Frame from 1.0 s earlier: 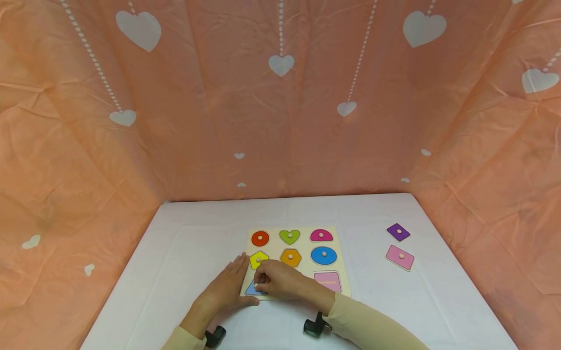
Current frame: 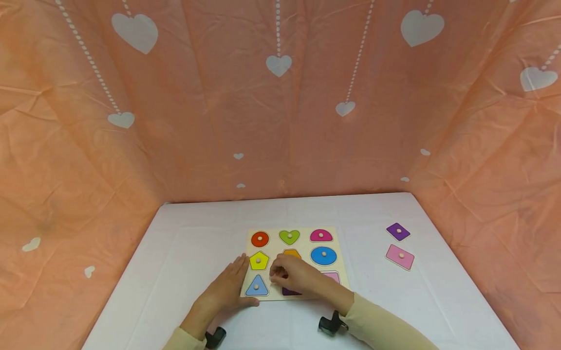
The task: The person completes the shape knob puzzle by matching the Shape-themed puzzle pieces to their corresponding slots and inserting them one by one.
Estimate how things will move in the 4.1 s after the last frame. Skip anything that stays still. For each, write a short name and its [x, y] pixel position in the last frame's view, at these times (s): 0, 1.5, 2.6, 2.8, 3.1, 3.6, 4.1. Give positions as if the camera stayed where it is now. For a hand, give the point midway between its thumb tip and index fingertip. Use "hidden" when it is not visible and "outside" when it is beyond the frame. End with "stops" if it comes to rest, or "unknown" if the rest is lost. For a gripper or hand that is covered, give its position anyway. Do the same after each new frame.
right hand: [267, 280] [329, 238] [378, 225] [384, 226] [390, 227] [395, 230] [397, 233]

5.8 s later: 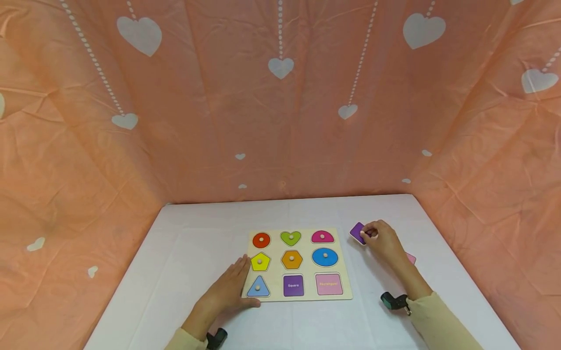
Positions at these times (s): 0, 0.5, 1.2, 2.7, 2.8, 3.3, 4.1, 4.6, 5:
purple square puzzle piece: [361, 233] [350, 235] [330, 248] [295, 283] stops
right hand: [360, 235] [349, 236] [327, 250] [291, 284] [290, 285] [288, 285] [288, 287] [293, 286] [305, 276]

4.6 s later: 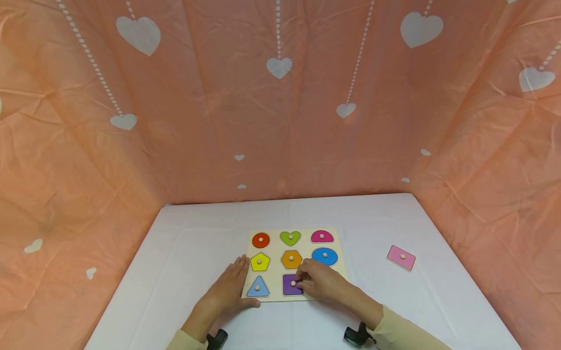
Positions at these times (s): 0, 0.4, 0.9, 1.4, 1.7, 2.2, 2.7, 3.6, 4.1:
right hand: [293, 286] [304, 276] [317, 268] [336, 260] [350, 255] [372, 252] [387, 253] [398, 257] [399, 258]

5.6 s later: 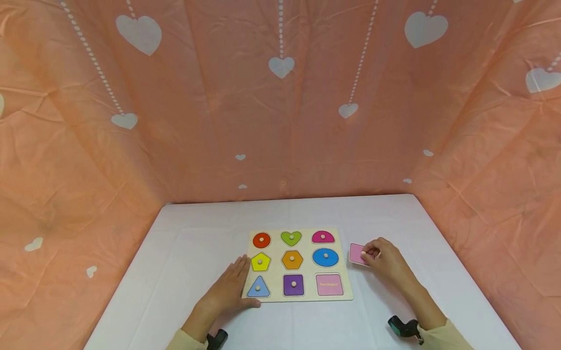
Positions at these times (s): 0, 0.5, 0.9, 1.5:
pink rectangle puzzle piece: [363, 255] [351, 263] [341, 273] [330, 282]
right hand: [360, 256] [347, 264] [338, 274] [328, 282]

